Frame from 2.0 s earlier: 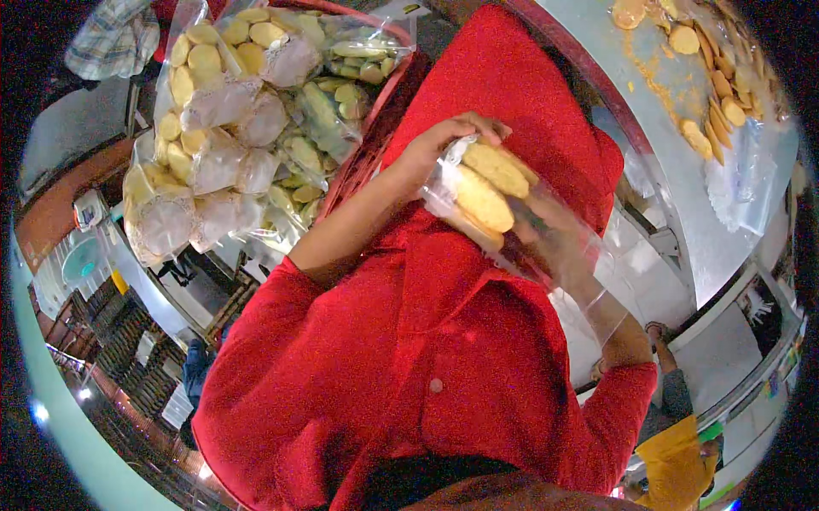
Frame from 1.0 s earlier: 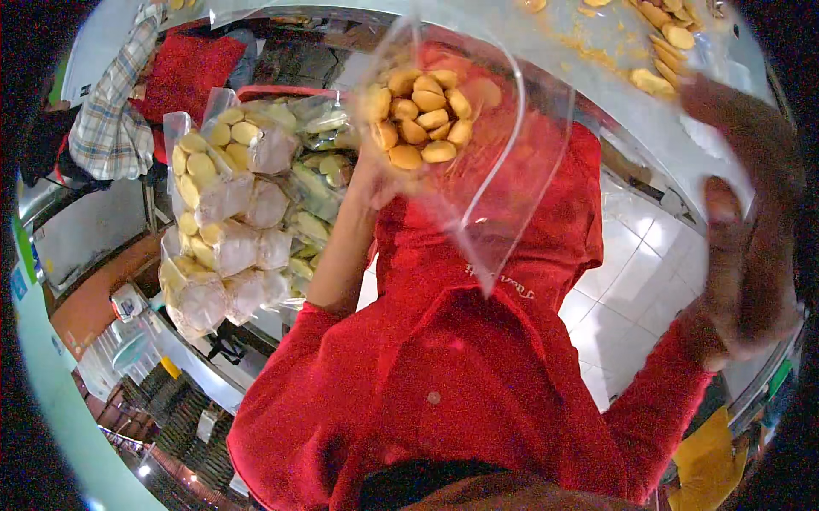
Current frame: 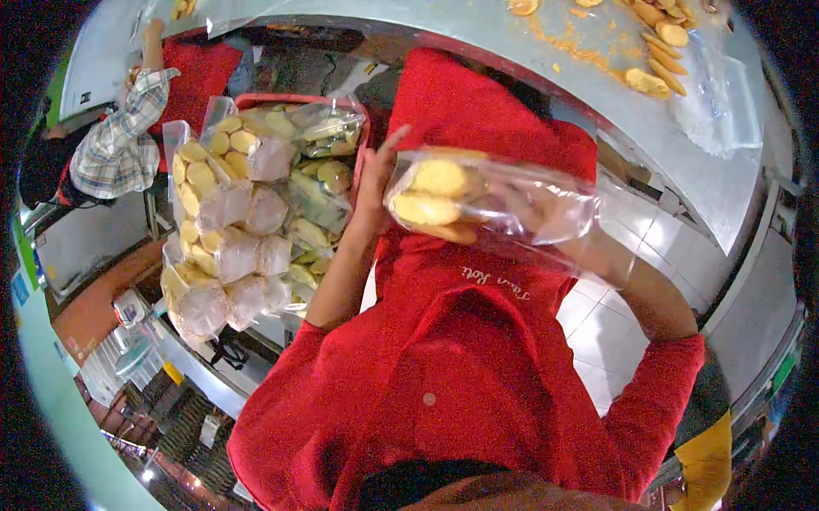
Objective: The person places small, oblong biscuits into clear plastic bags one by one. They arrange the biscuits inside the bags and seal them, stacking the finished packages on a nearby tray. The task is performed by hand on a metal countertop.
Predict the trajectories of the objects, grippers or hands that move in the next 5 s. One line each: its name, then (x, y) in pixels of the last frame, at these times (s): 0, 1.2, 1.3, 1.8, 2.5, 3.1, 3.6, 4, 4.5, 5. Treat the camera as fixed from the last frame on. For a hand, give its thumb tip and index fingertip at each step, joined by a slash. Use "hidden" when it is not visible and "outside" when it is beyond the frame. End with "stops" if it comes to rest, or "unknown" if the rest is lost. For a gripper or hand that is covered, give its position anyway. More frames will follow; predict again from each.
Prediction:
clear plastic bag of biscuits: (493, 207) (501, 234) (504, 234) (441, 226) (504, 233) (495, 239) (422, 260) (420, 251) (525, 220) (432, 257)
left hand: (391, 153)/(416, 135) (421, 251)/(459, 169) (421, 247)/(457, 167) (421, 215)/(401, 157) (422, 254)/(442, 175) (416, 251)/(433, 176) (393, 227)/(385, 177) (403, 231)/(390, 176) (441, 250)/(443, 174) (396, 225)/(405, 169)
right hand: (497, 198)/(490, 175) (456, 234)/(437, 207) (467, 235)/(448, 213) (633, 331)/(621, 288) (483, 240)/(449, 217) (464, 249)/(436, 225) (537, 301)/(505, 240) (539, 289)/(510, 237) (477, 242)/(449, 226) (514, 259)/(474, 227)

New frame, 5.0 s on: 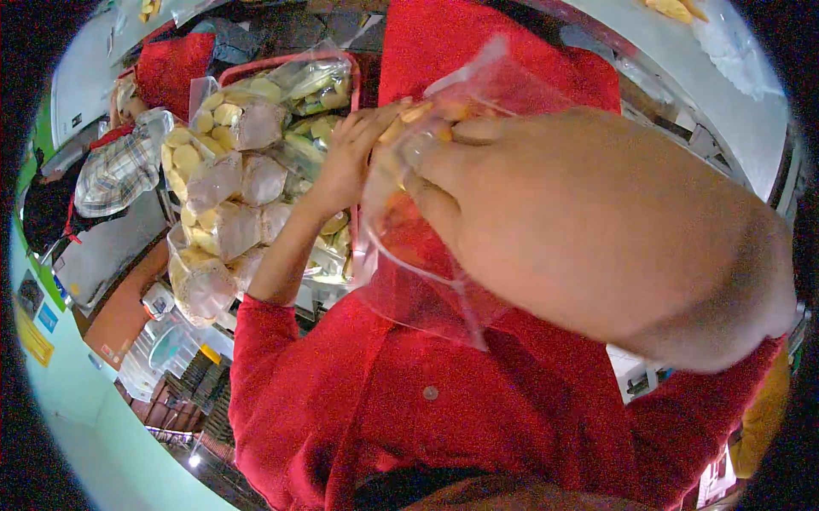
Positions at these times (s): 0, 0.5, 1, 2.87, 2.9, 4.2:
clear plastic bag of biscuits: (435, 204) (454, 196) (538, 145) (510, 142) (509, 137) (516, 145)
left hand: (398, 174)/(399, 111) (401, 166)/(400, 110) (447, 158)/(421, 96) (415, 101)/(417, 47) (414, 96)/(417, 44) (394, 89)/(415, 69)
right hand: (528, 199)/(471, 160) (541, 178)/(490, 143) (537, 169)/(492, 140) (510, 161)/(478, 132) (508, 160)/(478, 131) (486, 164)/(457, 127)

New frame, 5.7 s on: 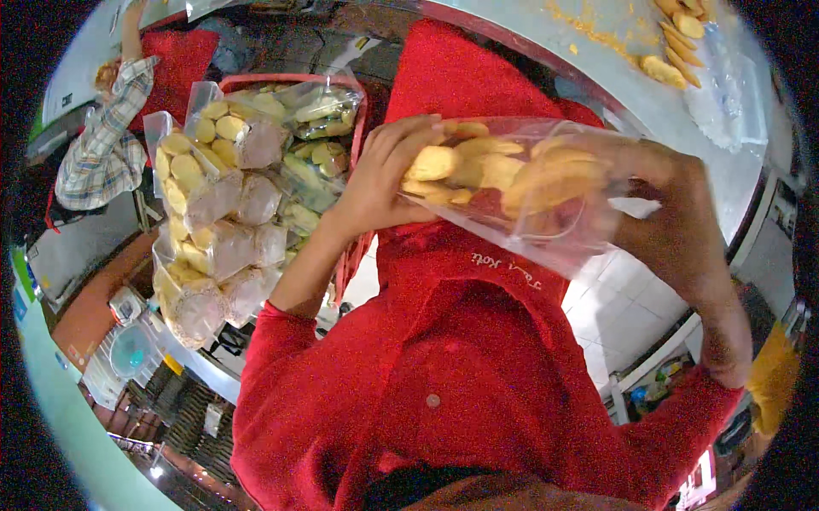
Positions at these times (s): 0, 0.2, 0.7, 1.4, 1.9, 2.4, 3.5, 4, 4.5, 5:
clear plastic bag of biscuits: (505, 185) (474, 198) (459, 207) (506, 197) (507, 183) (511, 178) (503, 197) (506, 190) (509, 196) (517, 193)
handful of oblong biscuits: (557, 179) (699, 170) hidden hidden hidden hidden hidden hidden hidden hidden
left hand: (441, 209)/(438, 131) (420, 210)/(398, 139) (414, 205)/(385, 138) (432, 176)/(421, 135) (458, 191)/(429, 138) (465, 162)/(433, 123) (431, 145)/(410, 126) (450, 161)/(420, 136) (452, 173)/(427, 138) (440, 149)/(437, 122)
right hand: (598, 204)/(581, 149) (729, 166)/(723, 128) (710, 63)/(690, 28) (501, 203)/(484, 185) (493, 189)/(488, 153) (491, 166)/(498, 122) (454, 199)/(438, 159) (478, 177)/(482, 160) (493, 178)/(476, 166) (497, 200)/(484, 178)

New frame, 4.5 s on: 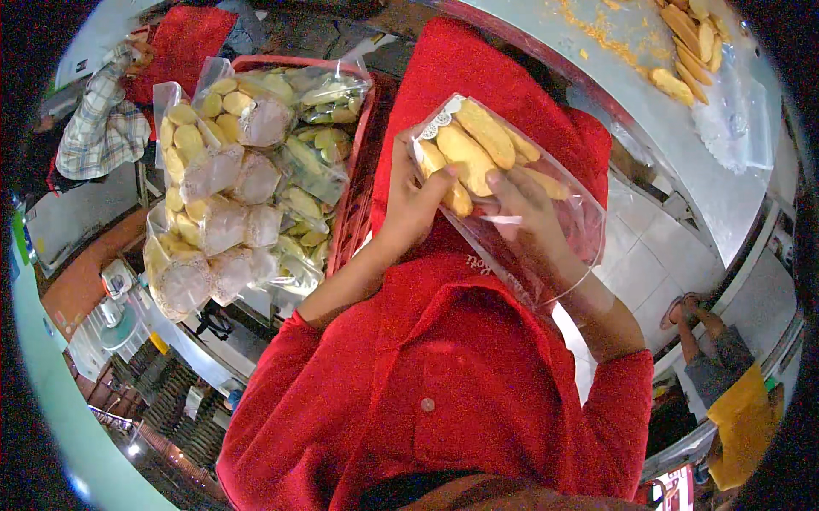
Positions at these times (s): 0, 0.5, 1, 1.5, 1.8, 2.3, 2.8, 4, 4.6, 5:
clear plastic bag of biscuits: (508, 194) (516, 193) (515, 174) (558, 9) (674, 0) (703, 26) outside (522, 123) (519, 172) (526, 186)
left hand: (453, 165)/(430, 129) (443, 140)/(442, 115) (408, 112)/(424, 98) outside unknown
right hand: (494, 174)/(478, 161) (496, 199)/(485, 176) (525, 183)/(513, 160) (717, 116)/(707, 78) (643, 212)/(653, 195) (577, 242)/(596, 226) (581, 244)/(618, 213) (534, 141)/(522, 98) (498, 181)/(489, 148) (510, 176)/(491, 166)

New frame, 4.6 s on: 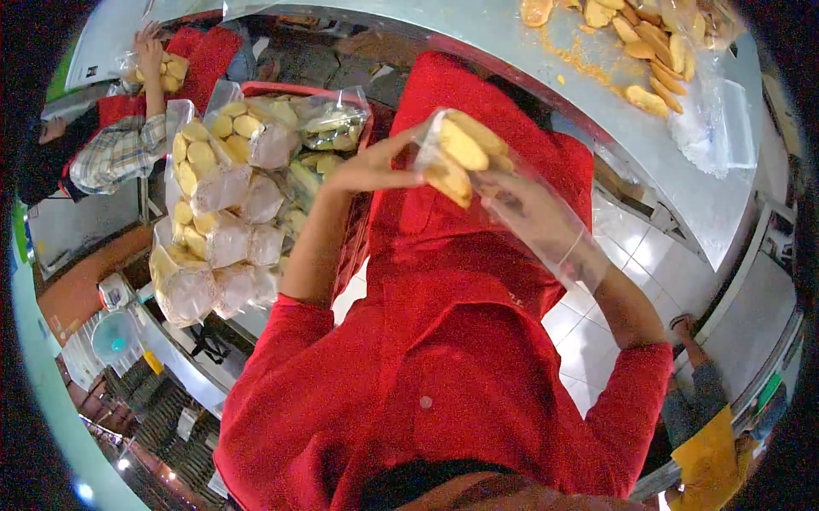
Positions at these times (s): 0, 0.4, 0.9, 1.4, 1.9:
clear plastic bag of biscuits: (505, 192) (513, 204) (518, 213) (528, 218) (531, 220)
left hand: (430, 173)/(430, 130) (461, 193)/(460, 140) (454, 163)/(454, 117) (438, 144)/(461, 128) (469, 199)/(471, 136)
right hand: (486, 200)/(477, 170) (497, 195)/(480, 188) (486, 202)/(482, 207) (498, 198)/(491, 209) (518, 215)/(506, 203)

